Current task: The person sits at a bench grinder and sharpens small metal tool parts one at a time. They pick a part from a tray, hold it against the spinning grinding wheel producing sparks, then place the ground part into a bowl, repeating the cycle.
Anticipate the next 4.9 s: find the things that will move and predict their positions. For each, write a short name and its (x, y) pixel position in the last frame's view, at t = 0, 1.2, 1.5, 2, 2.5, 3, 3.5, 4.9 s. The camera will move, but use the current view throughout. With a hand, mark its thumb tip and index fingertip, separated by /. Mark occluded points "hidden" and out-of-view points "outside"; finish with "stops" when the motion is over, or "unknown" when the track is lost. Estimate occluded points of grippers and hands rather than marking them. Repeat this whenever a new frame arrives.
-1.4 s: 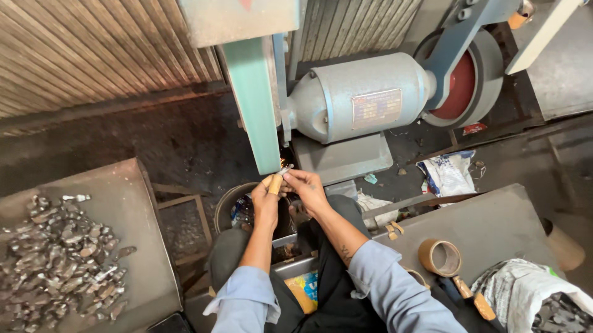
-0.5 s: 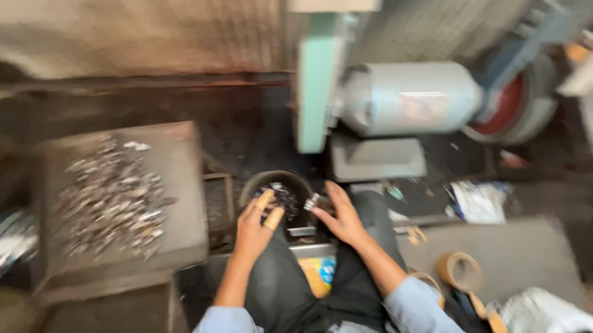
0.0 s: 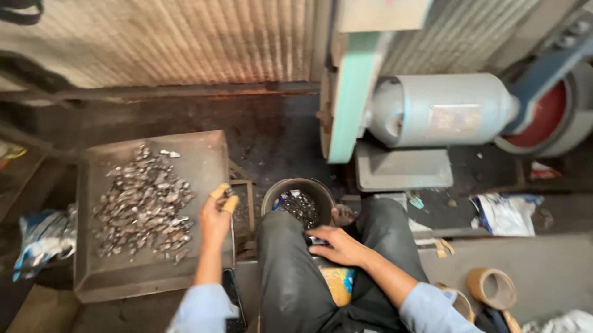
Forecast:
small metal tool part: (227, 194) (350, 198) (348, 173) (348, 171) hidden hidden hidden hidden
small metal tool part: hidden hidden hidden hidden hidden hidden (298, 208) (351, 215)
left hand: (235, 198)/(226, 184) (341, 207)/(347, 202) (341, 178)/(346, 177) (344, 173)/(348, 169) (179, 219)/(177, 213) (204, 206)/(191, 198) (296, 215)/(286, 196) (342, 228)/(343, 215)
right hand: (312, 251)/(307, 232) (354, 203)/(347, 203) (351, 175)/(345, 176) (353, 172)/(346, 174) (320, 250)/(318, 232) (327, 266)/(326, 246) (320, 237)/(311, 231) (355, 225)/(347, 220)

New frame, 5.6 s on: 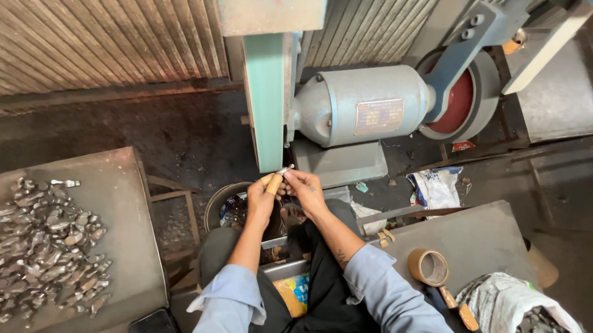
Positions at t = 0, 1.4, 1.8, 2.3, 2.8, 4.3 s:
small metal tool part: hidden hidden (285, 212) (282, 173) (285, 175) hidden
left hand: (279, 178)/(283, 175) (267, 227)/(265, 213) (281, 223)/(278, 210) (275, 180)/(280, 177) (275, 183)/(273, 173) (283, 218)/(277, 202)
right hand: (285, 172)/(278, 174) (271, 233)/(267, 220) (291, 219)/(282, 216) (283, 175)/(277, 175) (287, 183)/(282, 183) (290, 212)/(283, 211)

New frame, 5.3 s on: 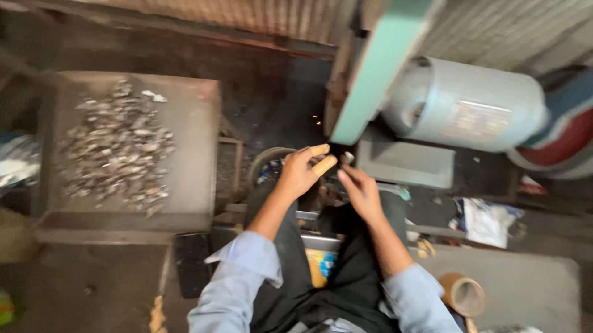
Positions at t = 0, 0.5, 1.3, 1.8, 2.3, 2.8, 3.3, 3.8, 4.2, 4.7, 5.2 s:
small metal tool part: hidden (194, 162) (336, 172) (342, 152) (323, 191) hidden hidden hidden hidden hidden hidden
small metal tool part: hidden hidden hidden hidden hidden (281, 185) (333, 191) (340, 160) (343, 151) (321, 190) hidden
left hand: (323, 162)/(322, 150) (203, 163)/(199, 151) (328, 179)/(333, 176) (336, 156)/(341, 154) (213, 183)/(215, 177) (268, 182)/(269, 170) (319, 194)/(324, 185) (331, 164)/(336, 159) (336, 155)/(339, 154) (197, 170)/(200, 162) (268, 187)/(266, 174)
right hand: (341, 175)/(340, 170) (298, 229)/(297, 209) (343, 177)/(334, 178) (345, 152)/(338, 151) (326, 198)/(326, 190) (299, 211)/(297, 197) (335, 199)/(330, 190) (346, 165)/(338, 163) (347, 152)/(340, 152) (327, 196)/(326, 187) (295, 211)/(296, 193)

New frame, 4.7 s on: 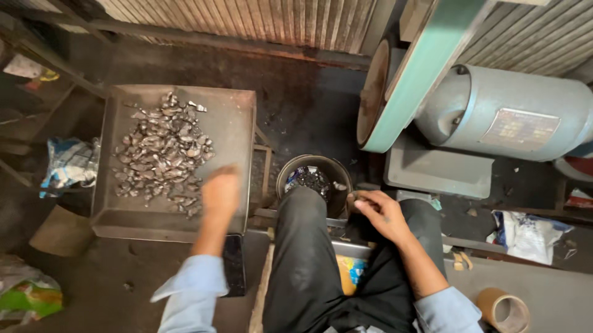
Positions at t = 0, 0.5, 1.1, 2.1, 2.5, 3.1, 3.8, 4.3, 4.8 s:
small metal tool part: hidden (306, 190) (369, 191) (377, 165) hidden hidden hidden hidden hidden
small metal tool part: hidden hidden hidden hidden hidden (364, 210) (374, 187) (378, 160) (376, 163)
left hand: (232, 176)/(234, 168) (300, 193)/(298, 180) (360, 197)/(364, 189) (362, 169)/(363, 158) (204, 187)/(205, 178) (362, 209)/(361, 190) (359, 195)/(361, 187) (365, 165)/(371, 161) (367, 171)/(363, 161)
right hand: (358, 204)/(357, 195) (326, 218)/(327, 200) (374, 198)/(367, 192) (376, 175)/(374, 172) (332, 233)/(333, 213) (361, 220)/(362, 207) (374, 195)/(367, 191) (378, 163)/(371, 162) (380, 171)/(376, 169)

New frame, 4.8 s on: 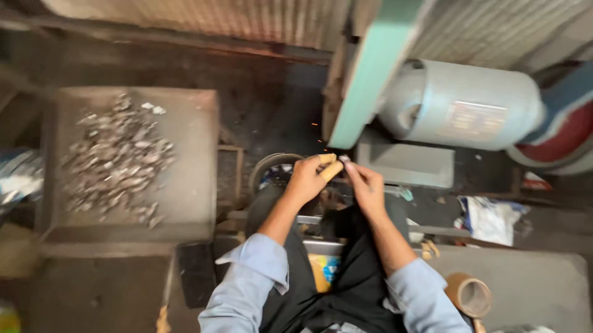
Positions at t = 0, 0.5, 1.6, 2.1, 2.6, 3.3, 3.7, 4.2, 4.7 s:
small metal tool part: hidden hidden (344, 183) (344, 155) (338, 170) hidden hidden hidden hidden
small metal tool part: (154, 221) (154, 221) (154, 221) (154, 221) (154, 221) (293, 195) (341, 198) (346, 173) (344, 155)
left hand: (335, 168)/(331, 157) (167, 198)/(160, 186) (335, 190)/(338, 180) (336, 159)/(341, 159) (306, 175)/(298, 160) (283, 189)/(285, 181) (327, 203)/(329, 193) (335, 178)/(338, 170) (334, 161)/(338, 158)
right hand: (348, 166)/(345, 164) (304, 231)/(301, 212) (347, 191)/(338, 187) (346, 156)/(341, 157) (341, 184)/(343, 178) (314, 223)/(317, 198) (340, 202)/(335, 199) (347, 178)/(340, 174) (345, 156)/(338, 158)

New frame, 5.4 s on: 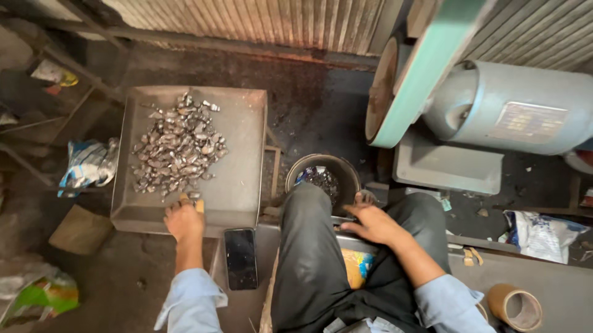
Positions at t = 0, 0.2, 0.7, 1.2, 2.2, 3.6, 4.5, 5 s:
small metal tool part: (194, 196) (226, 192) (378, 202) (381, 176) (362, 196) hidden hidden hidden
small metal tool part: hidden hidden hidden hidden hidden (383, 157) (354, 202) hidden
left hand: (202, 202)/(181, 193) (236, 190)/(224, 179) (365, 206)/(366, 205) (372, 179)/(376, 174) (241, 191)/(243, 188) (374, 163)/(381, 159) (216, 179)/(216, 167) (360, 193)/(354, 172)
right hand: (344, 227)/(345, 206) (339, 230)/(339, 210) (379, 208)/(371, 204) (386, 182)/(378, 176) (369, 206)/(369, 195) (388, 158)/(380, 158) (350, 215)/(350, 200) (359, 204)/(362, 192)

